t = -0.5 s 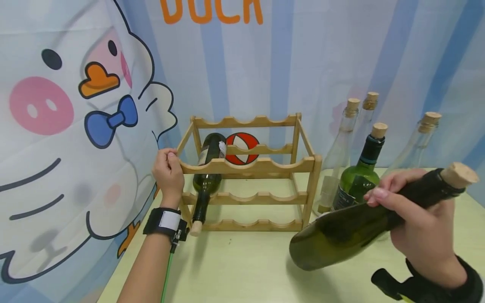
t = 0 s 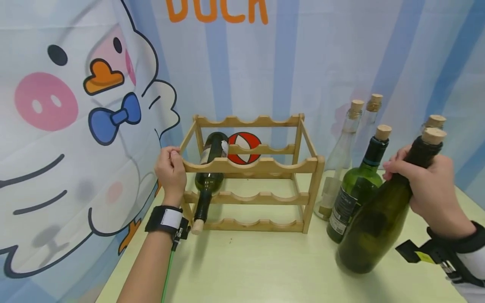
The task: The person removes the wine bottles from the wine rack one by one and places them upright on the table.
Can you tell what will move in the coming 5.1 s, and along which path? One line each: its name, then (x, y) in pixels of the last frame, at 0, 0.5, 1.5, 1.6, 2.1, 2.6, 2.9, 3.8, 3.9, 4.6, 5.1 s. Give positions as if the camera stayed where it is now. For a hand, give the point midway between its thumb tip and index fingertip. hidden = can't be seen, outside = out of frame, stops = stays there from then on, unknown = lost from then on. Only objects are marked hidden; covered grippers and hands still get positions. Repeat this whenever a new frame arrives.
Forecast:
unlabeled olive-green wine bottle: (386, 212) (382, 210) (376, 205) stops
dark wine bottle with pale label: (211, 171) (211, 171) (211, 171) (211, 171) (211, 171) (211, 171) (211, 171) (213, 172) (213, 172) (204, 203) (211, 220)

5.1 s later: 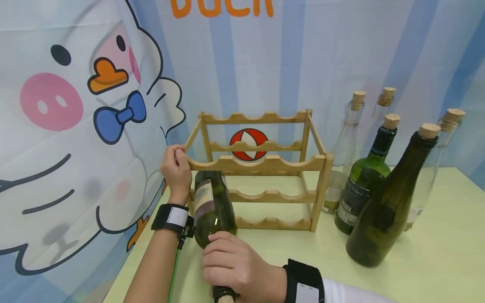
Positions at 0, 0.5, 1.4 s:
dark wine bottle with pale label: (215, 221) (261, 245) (341, 209)
right hand: (208, 276) (260, 223) (336, 162)

